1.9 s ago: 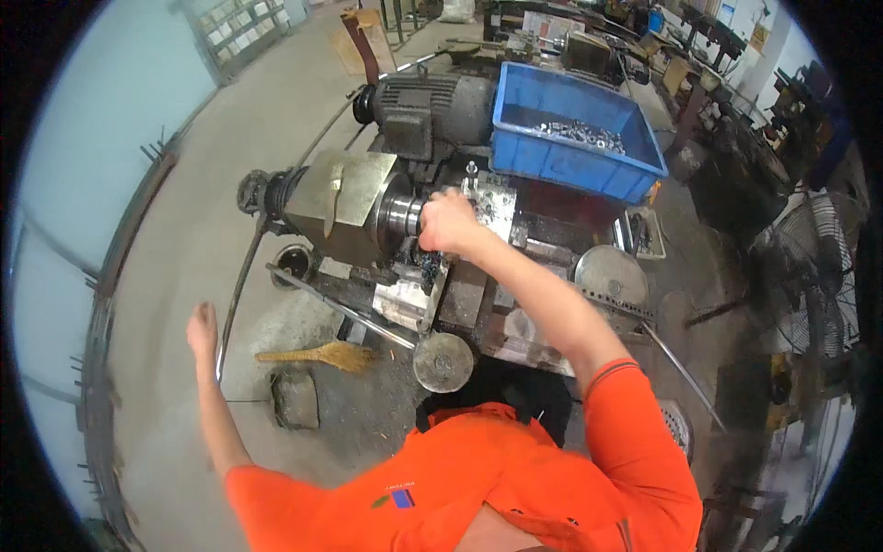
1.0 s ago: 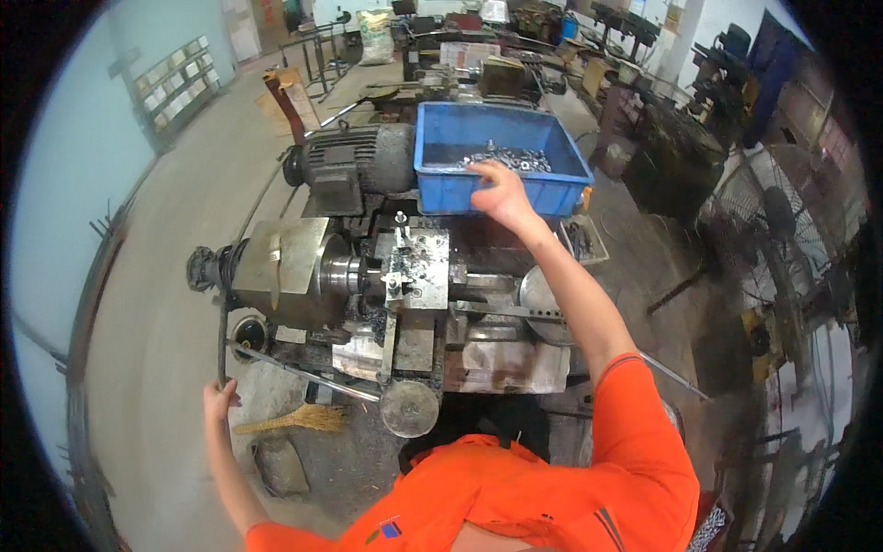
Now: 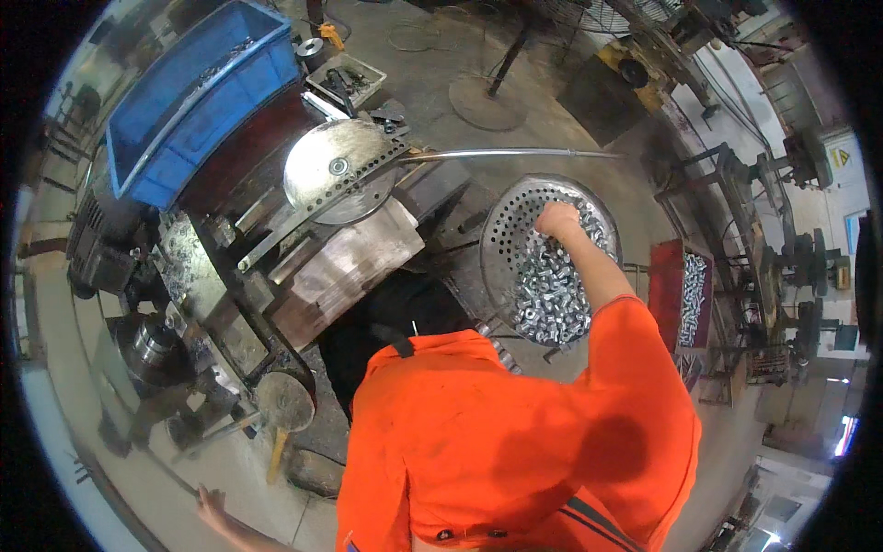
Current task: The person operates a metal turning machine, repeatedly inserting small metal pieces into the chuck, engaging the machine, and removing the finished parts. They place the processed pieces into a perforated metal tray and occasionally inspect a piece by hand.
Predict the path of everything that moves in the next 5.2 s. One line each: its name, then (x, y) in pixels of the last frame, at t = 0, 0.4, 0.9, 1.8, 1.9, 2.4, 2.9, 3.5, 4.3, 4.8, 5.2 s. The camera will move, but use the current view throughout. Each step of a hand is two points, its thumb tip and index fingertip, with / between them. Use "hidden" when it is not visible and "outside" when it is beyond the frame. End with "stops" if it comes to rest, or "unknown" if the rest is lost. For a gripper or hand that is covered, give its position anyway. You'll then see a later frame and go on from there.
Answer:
long curved metal clamping lever: (186, 487) (188, 490) (191, 485) (221, 496) (227, 502) (237, 501) (211, 519) (203, 502) stops
steel feed lever with large disc: (510, 153) (510, 153) (510, 153) (510, 153) (510, 153) (510, 153) (510, 153) (510, 153) (508, 154) (517, 159) (486, 157)
sliding steel tool block: (190, 265) (190, 265) (190, 265) (190, 265) (190, 265) (190, 265) (190, 265) (190, 265) (187, 276) (168, 297) (168, 297)
small threaded metal fitting: (545, 228) (567, 207) (544, 206) (165, 308) (160, 317) (168, 324) (164, 308) (166, 321) stops
left hand: (196, 484)/(203, 486) (197, 487)/(205, 490) (207, 489)/(209, 489) (230, 497)/(219, 500) (246, 508)/(239, 513) (257, 511)/(258, 518) (227, 539)/(225, 541) (217, 507)/(210, 513) (216, 448)/(214, 444) (256, 412)/(253, 420) (261, 413)/(255, 420)
right hand: (543, 223)/(551, 214) (567, 197)/(566, 197) (534, 204)/(542, 207) (201, 303)/(188, 307) (179, 317)/(174, 312) (170, 322)/(174, 310) (174, 318)/(176, 306) (347, 169)/(331, 160) (533, 168)/(536, 153) (533, 172)/(537, 158) (489, 158)/(482, 146)

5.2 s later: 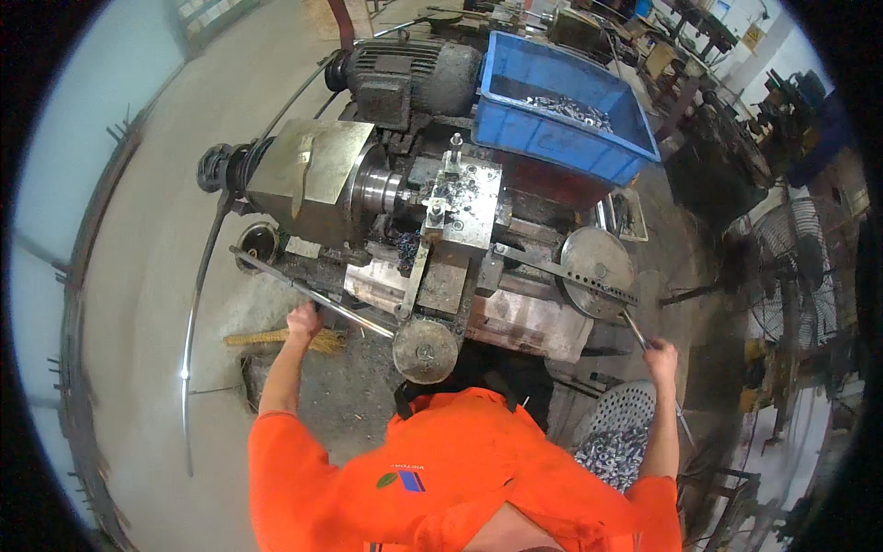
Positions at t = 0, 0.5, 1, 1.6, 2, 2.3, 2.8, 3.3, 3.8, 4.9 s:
long curved metal clamping lever: (196, 293) (199, 292) (192, 324) (224, 335) (197, 400) stops
steel feed lever with large disc: (650, 349) hidden hidden (657, 370) stops
small threaded metal fitting: (410, 196) (410, 196) (411, 193) (424, 206) (439, 316) (402, 329) (364, 338) (362, 342) (367, 328) (396, 311)
left hand: (321, 313)/(308, 310) (211, 304)/(205, 296) (180, 333)/(193, 351) (244, 362)/(231, 360) (458, 350)/(442, 268) (429, 351)/(405, 293) (396, 357)/(360, 300) (399, 370)/(360, 294) (400, 355)/(367, 282) (413, 333)/(381, 283)
right hand: (651, 352)/(653, 341) (440, 216)/(429, 194) (412, 211)/(408, 206) (447, 219)/(429, 213) (528, 327)/(459, 331) (479, 359)/(418, 340) (438, 369)/(385, 347) (443, 392)/(384, 364) (444, 371)/(391, 341) (440, 402)/(397, 349)

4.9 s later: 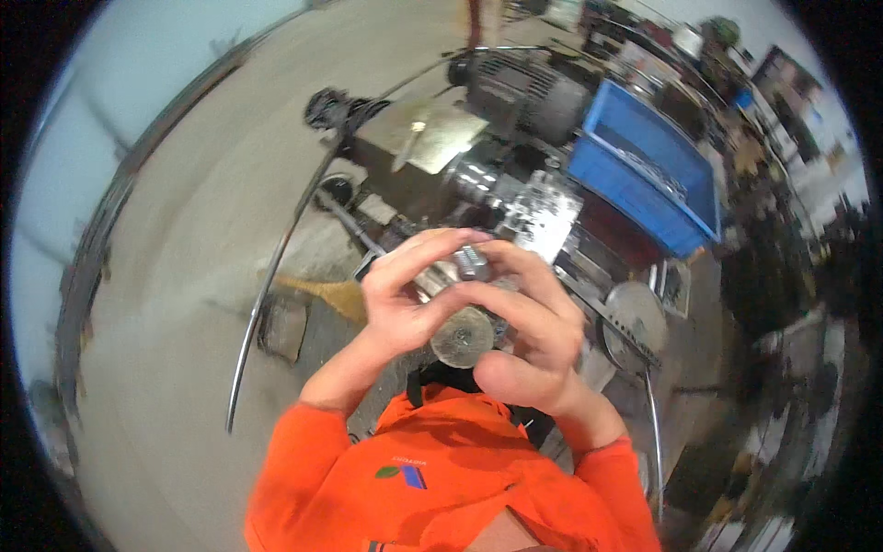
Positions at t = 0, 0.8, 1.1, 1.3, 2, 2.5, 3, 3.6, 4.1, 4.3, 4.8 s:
long curved metal clamping lever: (273, 265) (273, 265) (273, 265) (273, 265) (273, 265) (273, 265) (273, 265) (273, 265) (280, 239) (287, 232) (273, 259)
small threaded metal fitting: (472, 262) (662, 376) (643, 354) (642, 350) (651, 357) hidden hidden hidden hidden hidden hidden
small threaded metal fitting: hidden hidden hidden hidden hidden hidden hidden (613, 486) (620, 461) (598, 395) (506, 196)
left hand: (474, 292)/(466, 236) (420, 272)/(427, 249) (411, 272)/(417, 248) (416, 276)/(423, 252) (409, 282)/(414, 259) (401, 276)/(405, 256) (418, 279)/(424, 259) (303, 252)/(299, 235) (288, 256)/(282, 239) (293, 243)/(288, 224) (282, 293)/(271, 287)
right hand: (480, 356)/(465, 290) (664, 377)/(664, 382) (643, 359)/(645, 361) (644, 355)/(644, 358) (654, 359)/(654, 363) (673, 433)/(675, 422) (605, 488)/(609, 488) (614, 480)/(627, 481) (632, 458)/(625, 453) (605, 407)/(600, 400) (518, 218)/(513, 211)

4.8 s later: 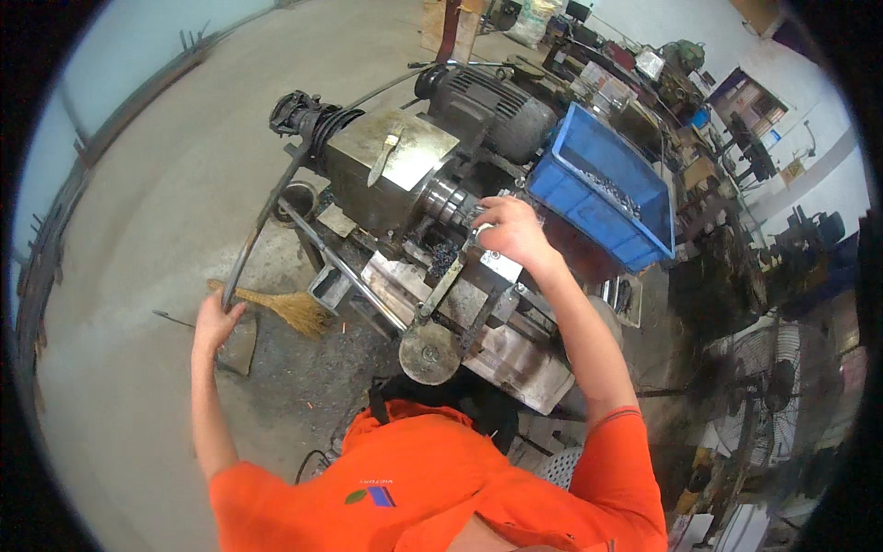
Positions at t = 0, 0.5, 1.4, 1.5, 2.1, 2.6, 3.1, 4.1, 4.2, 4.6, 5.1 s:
long curved metal clamping lever: (237, 270) (234, 270) (210, 214) (219, 219) (219, 219) (219, 219) (219, 219) (219, 219) (219, 219) (219, 219) (202, 251)
steel feed lever with large disc: (622, 445) (622, 445) (622, 445) (622, 445) (613, 440) (561, 441) (561, 438) (628, 437) stops
steel feed lever with small disc: (342, 268) (342, 268) (342, 268) (342, 268) (342, 268) (323, 262) (324, 261) (331, 266) stops
sliding steel tool block: (508, 251) (508, 251) (508, 251) (508, 251) (508, 251) (499, 231) stops
small threaded metal fitting: (477, 215) (456, 208) (461, 215) (461, 215) (461, 215) (461, 215) (461, 215) (461, 215) (461, 215) (461, 215) (453, 213)
left hand: (242, 306)/(229, 299) (237, 309)/(226, 302) (200, 231)/(196, 219) (232, 248)/(227, 243) (295, 262)/(293, 256) (306, 226)/(305, 229) (306, 227)/(303, 231) (326, 292)/(311, 292) (329, 295)/(314, 293) (299, 283)/(292, 273) (204, 264)/(192, 258)
right hand: (488, 237)/(483, 230) (457, 213)/(461, 215) (516, 240)/(515, 229) (556, 284)/(553, 272) (606, 460)/(617, 453) (539, 472)/(538, 472) (542, 474)/(544, 470) (553, 431)/(560, 417) (555, 428)/(561, 415) (550, 323)/(551, 302) (448, 232)/(455, 225)

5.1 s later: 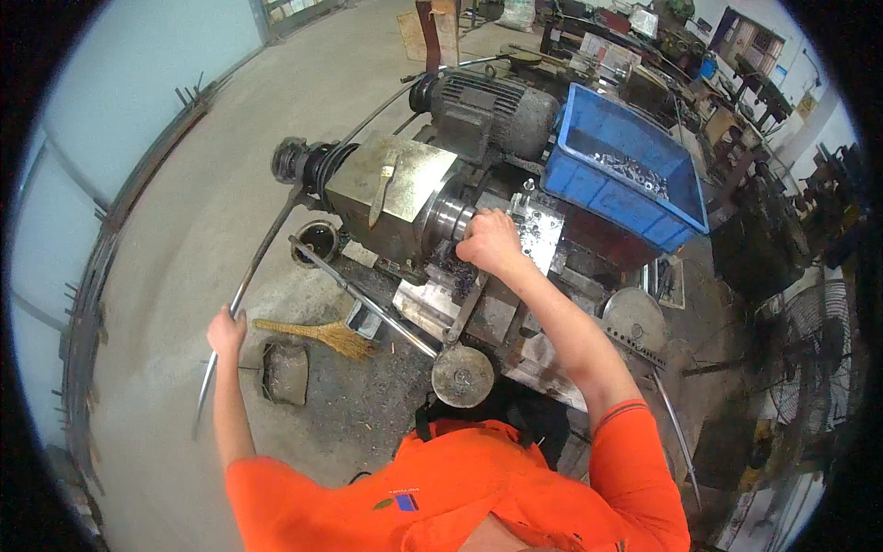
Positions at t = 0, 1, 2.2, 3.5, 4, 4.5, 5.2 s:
long curved metal clamping lever: (237, 299) (278, 276) (257, 261) (274, 308) (274, 308) (274, 308) (270, 317)
small threaded metal fitting: (472, 228) (530, 203) hidden hidden hidden hidden hidden
small threaded metal fitting: hidden hidden (641, 492) (564, 387) (537, 357) (494, 283) (475, 219)
left hand: (241, 311)/(229, 307) (283, 309)/(281, 310) (258, 279)/(258, 276) (553, 384)/(573, 358) (548, 363)/(547, 356) (402, 302)/(412, 296) (275, 343)/(266, 340)
right hand: (469, 249)/(476, 240) (532, 218)/(537, 214) (636, 497)/(639, 498) (578, 402)/(564, 377) (562, 395)/(542, 382) (522, 296)/(507, 297) (475, 228)/(482, 228)

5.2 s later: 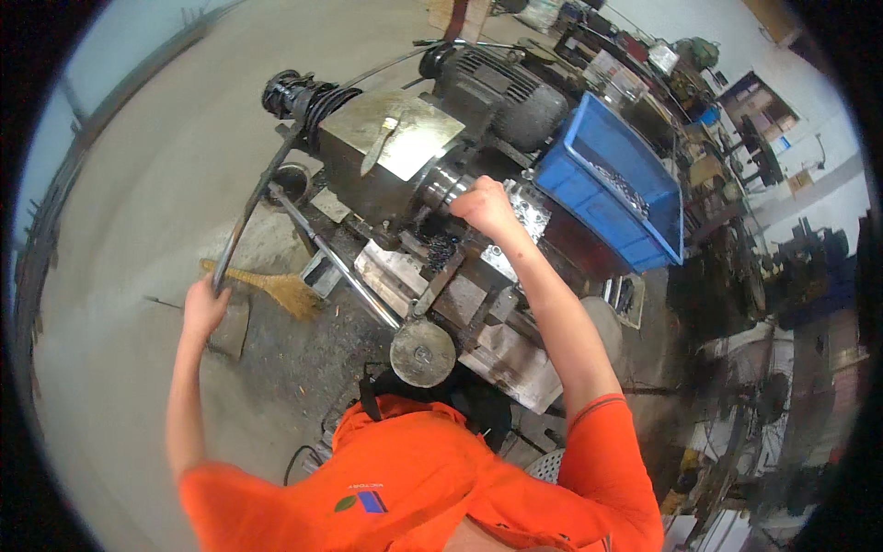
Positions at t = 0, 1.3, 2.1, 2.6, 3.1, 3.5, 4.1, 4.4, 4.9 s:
long curved metal clamping lever: (226, 259) (220, 214) (220, 214) (220, 214) (220, 214) (220, 214) (220, 214) (220, 214) (201, 226)
steel feed lever with large disc: (620, 444) (620, 444) (564, 442) (556, 439) (616, 440) (622, 443) (622, 443) hidden hidden
steel feed lever with small disc: (334, 259) (307, 255) (320, 255) (320, 250) (331, 256) stops
sliding steel tool block: (520, 224) (520, 224) (485, 221) (498, 224) (499, 229) (510, 229) stops
small threaded metal fitting: (462, 197) (474, 211) stops
left hand: (226, 290)/(217, 285) (305, 274)/(300, 263) (300, 209)/(300, 217) (301, 212)/(299, 216) (309, 212)/(311, 220) (312, 271)/(299, 262) (316, 282)/(303, 270) (287, 252)/(284, 241) (193, 225)/(192, 243)
right hand: (463, 207)/(469, 208) (601, 448)/(610, 418) (543, 479)/(550, 477) (527, 476)/(531, 472) (608, 445)/(627, 437) (562, 442)/(583, 428) (570, 405)/(576, 387) (541, 300)/(540, 266) (489, 234)/(487, 195)

